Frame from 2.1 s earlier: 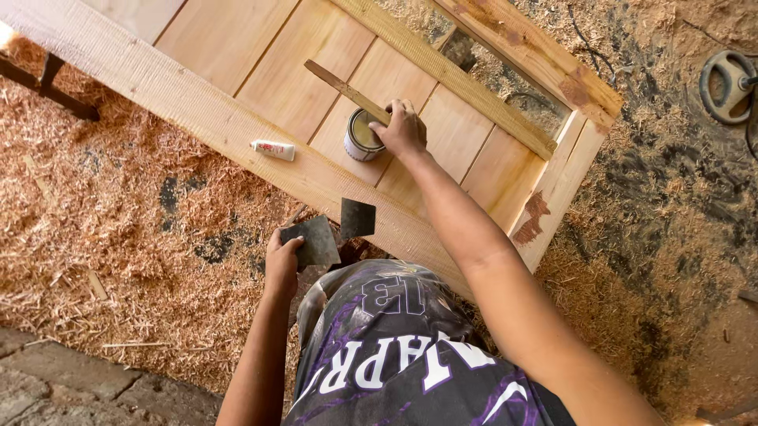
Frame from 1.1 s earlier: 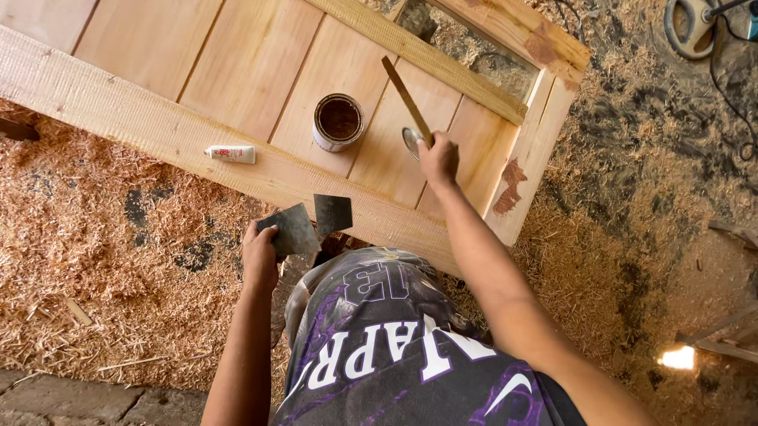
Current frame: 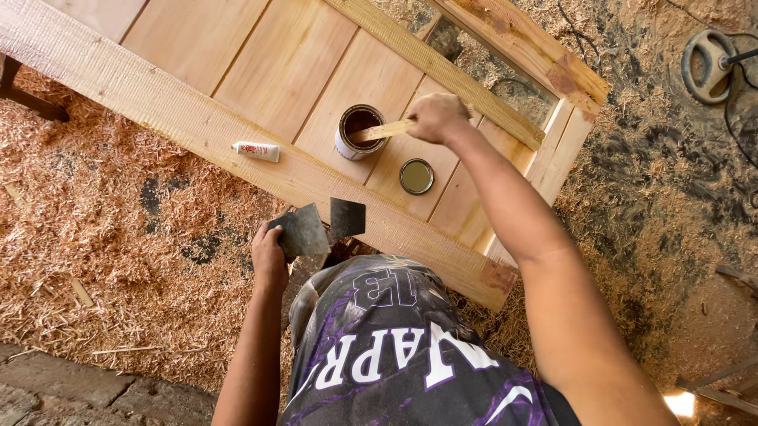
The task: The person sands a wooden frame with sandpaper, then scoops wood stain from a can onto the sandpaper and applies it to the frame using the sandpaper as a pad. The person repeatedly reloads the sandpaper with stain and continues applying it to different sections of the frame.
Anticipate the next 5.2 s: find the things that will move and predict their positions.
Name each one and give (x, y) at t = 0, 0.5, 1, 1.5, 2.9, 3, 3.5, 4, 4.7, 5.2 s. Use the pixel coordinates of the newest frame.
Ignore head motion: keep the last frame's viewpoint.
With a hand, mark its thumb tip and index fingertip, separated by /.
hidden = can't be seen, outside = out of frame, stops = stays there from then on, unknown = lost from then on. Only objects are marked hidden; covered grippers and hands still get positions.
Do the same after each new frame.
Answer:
flat wooden stir stick: (410, 124) (427, 126) (436, 132) (413, 148) (432, 117) (439, 121) (406, 125) (433, 123) (447, 142) (431, 141)
dark square metal mixing plate: (300, 232) (312, 179) (333, 145) (328, 156) (296, 163) (291, 172) (283, 208) (296, 181) (346, 155) (348, 162)
left hand: (277, 227)/(281, 219) (291, 173)/(299, 174) (309, 138)/(316, 135) (297, 153)/(311, 145) (267, 156)/(277, 145) (262, 173)/(272, 159) (253, 212)/(260, 196) (273, 179)/(280, 174) (320, 150)/(329, 140) (314, 155)/(328, 136)
right hand: (412, 125)/(414, 126) (445, 134)/(450, 124) (462, 144)/(465, 131) (455, 153)/(442, 141) (464, 119)/(451, 114) (455, 122)/(449, 125) (403, 125)/(401, 125) (460, 123)/(454, 123) (488, 138)/(478, 137) (482, 147)/(465, 130)

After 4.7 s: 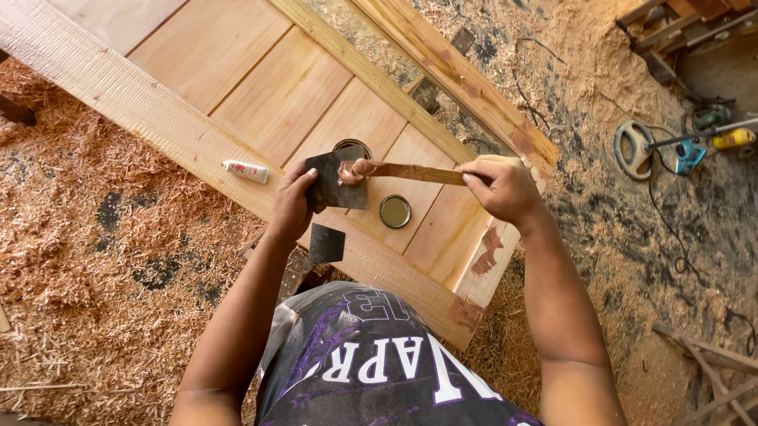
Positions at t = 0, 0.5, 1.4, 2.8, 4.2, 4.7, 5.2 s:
flat wooden stir stick: (431, 174) (429, 164) (436, 162) (419, 191) (437, 201) (338, 167) (315, 163)
round metal can lid: (394, 212) (394, 212) (394, 212) (394, 212) (404, 214) (359, 157) (352, 159)
dark square metal mixing plate: (336, 179) (344, 181) (340, 179) (320, 172) (307, 214) (281, 226) (249, 242)
left hand: (313, 172)/(322, 164) (314, 170)/(328, 155) (312, 168)/(323, 155) (295, 167)/(299, 164) (280, 211)/(290, 198) (257, 226)/(266, 209) (223, 245)/(233, 229)
right hand: (467, 174)/(458, 172) (465, 176)/(452, 160) (467, 174)/(454, 171) (445, 212)/(437, 198) (419, 213)/(424, 212) (362, 173)/(365, 166) (335, 180)/(342, 171)

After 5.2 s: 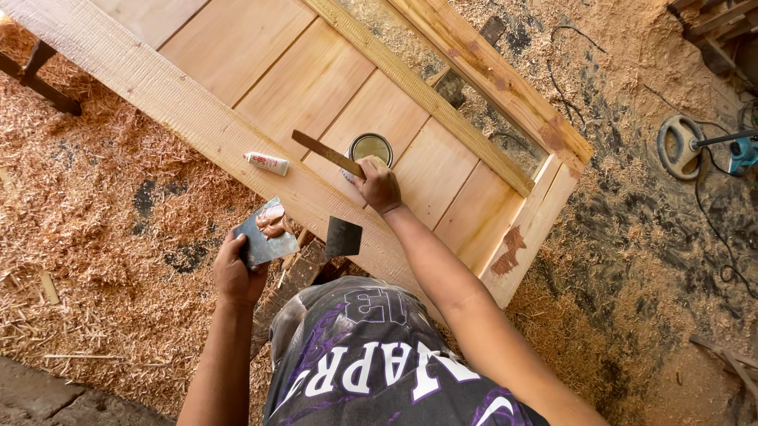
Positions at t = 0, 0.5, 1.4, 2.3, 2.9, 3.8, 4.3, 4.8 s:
flat wooden stir stick: (334, 156) (352, 140) (360, 152) stops
dark square metal mixing plate: (265, 233) (291, 227) (318, 219) (349, 225) (377, 235) stops
dark metal scraper blade: (343, 237) (343, 237) (341, 233) (353, 246) (415, 288) (398, 251) (400, 253) (439, 313)
small white hardener tube: (268, 163) (268, 163) (268, 163) (268, 163) (268, 163) (326, 198) (365, 220) (476, 288)
left hand: (241, 235)/(251, 220) (268, 231)/(274, 216) (292, 221)/(305, 206) (344, 218)/(348, 212) (334, 211)/(327, 207) (406, 175)/(385, 163) (359, 227)/(365, 217) (461, 293)/(464, 280)
right hand: (352, 174)/(359, 164) (362, 168)/(378, 147) (390, 257)/(378, 250) (386, 266)/(392, 259) (455, 295)/(453, 290) (432, 257)/(433, 250) (440, 255)/(436, 245) (518, 317)/(502, 310)

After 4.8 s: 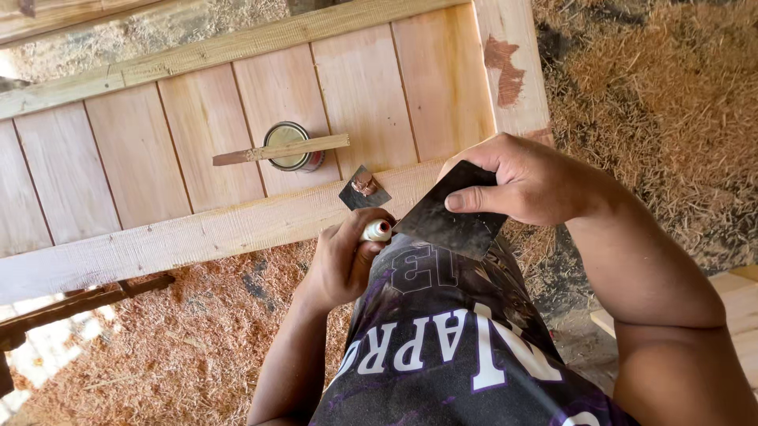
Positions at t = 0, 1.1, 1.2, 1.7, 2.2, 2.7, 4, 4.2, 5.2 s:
dark square metal mixing plate: (365, 191) (365, 191) (365, 191) (365, 191) (365, 191) (365, 191) (395, 205) (403, 209) (423, 246)
dark metal scraper blade: (456, 213) (445, 235) (444, 233) (435, 212) (444, 199) (477, 195) (442, 189) (422, 198) (437, 249)
small white hardener tube: (377, 231) (374, 253) (375, 252) (370, 235) (309, 185) (282, 141) stops
left hand: (385, 235)/(387, 215) (368, 248)/(378, 241) (368, 248)/(376, 240) (366, 234)/(368, 225) (309, 190)/(304, 168) (294, 156)/(271, 135) (370, 204)/(372, 183) (380, 209)/(385, 189) (400, 238)/(405, 217)
right hand: (454, 206)/(443, 208) (423, 238)/(418, 230) (421, 236)/(420, 230) (423, 197)/(412, 205) (445, 177)/(431, 178) (482, 173)/(466, 171) (452, 195)/(446, 191) (428, 194)/(432, 195) (448, 253)/(443, 248)

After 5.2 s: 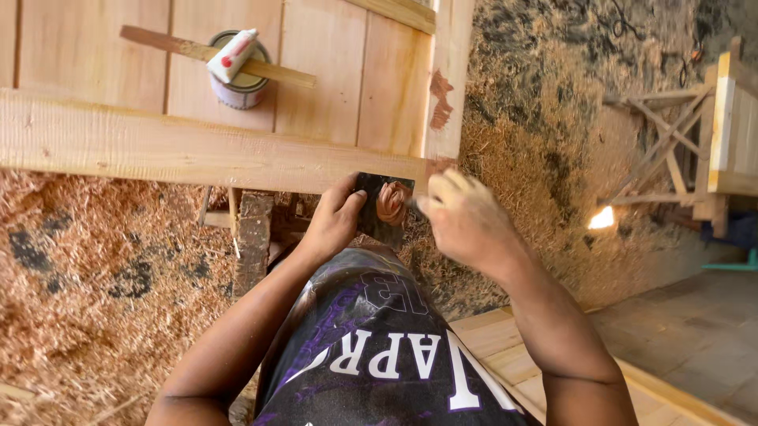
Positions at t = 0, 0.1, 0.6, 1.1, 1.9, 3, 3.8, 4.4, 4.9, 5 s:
dark square metal mixing plate: (383, 207) (400, 210) (491, 246) (538, 282) (564, 241) (641, 204) (650, 200) (647, 198) (655, 200) (654, 202)
dark metal scraper blade: (415, 204) (422, 207) (549, 257) (609, 304) (620, 268) (672, 220) (692, 213) (680, 210) (686, 203) (689, 214)
left hand: (362, 193)/(367, 177) (383, 197)/(388, 180) (485, 232)/(480, 215) (540, 268)/(532, 248) (569, 228)/(571, 220) (641, 187)/(642, 182) (647, 185)/(650, 178) (644, 183)/(646, 176) (651, 186)/(656, 183) (651, 187)/(654, 182)
right hand: (428, 207)/(417, 205) (437, 213)/(428, 209) (550, 262)/(547, 265) (609, 312)/(602, 306) (614, 281)/(619, 286) (692, 220)/(672, 217) (706, 214)/(693, 207) (697, 209)/(682, 209) (699, 209)/(688, 206) (691, 212)/(681, 216)

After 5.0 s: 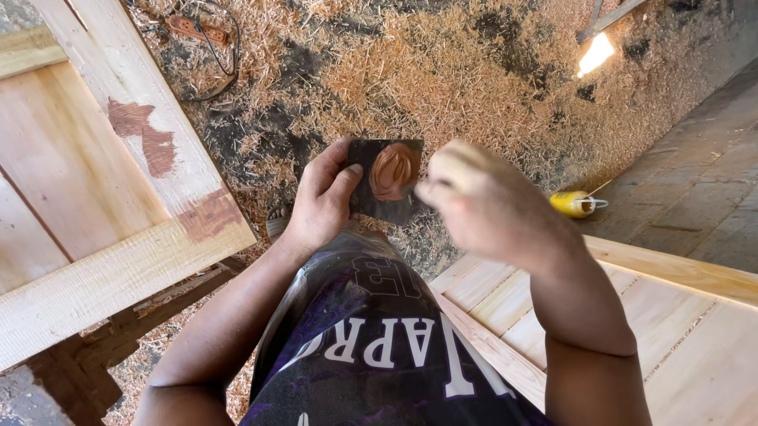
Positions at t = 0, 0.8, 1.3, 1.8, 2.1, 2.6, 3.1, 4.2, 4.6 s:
dark square metal mixing plate: (384, 179) (383, 183) (379, 181) (380, 181) (381, 181) (379, 175) (379, 178) (372, 176) (371, 168)
dark metal scraper blade: (420, 189) (413, 199) (398, 207) (405, 170) (398, 176) (419, 160) (415, 195) (418, 209) (439, 159)
left hand: (356, 165)/(370, 147) (353, 170)/(368, 151) (347, 166)/(353, 139) (352, 168)/(365, 147) (352, 167)/(364, 142) (352, 166)/(364, 144) (352, 165)/(366, 144) (343, 164)/(359, 146) (335, 156)/(350, 133)
right hand: (417, 188)/(414, 196) (415, 190)/(403, 196) (415, 194)/(400, 191) (419, 180)/(414, 176) (422, 172)/(409, 174) (431, 169)/(416, 165) (420, 187)/(402, 193) (430, 197)/(414, 198) (451, 170)/(440, 164)

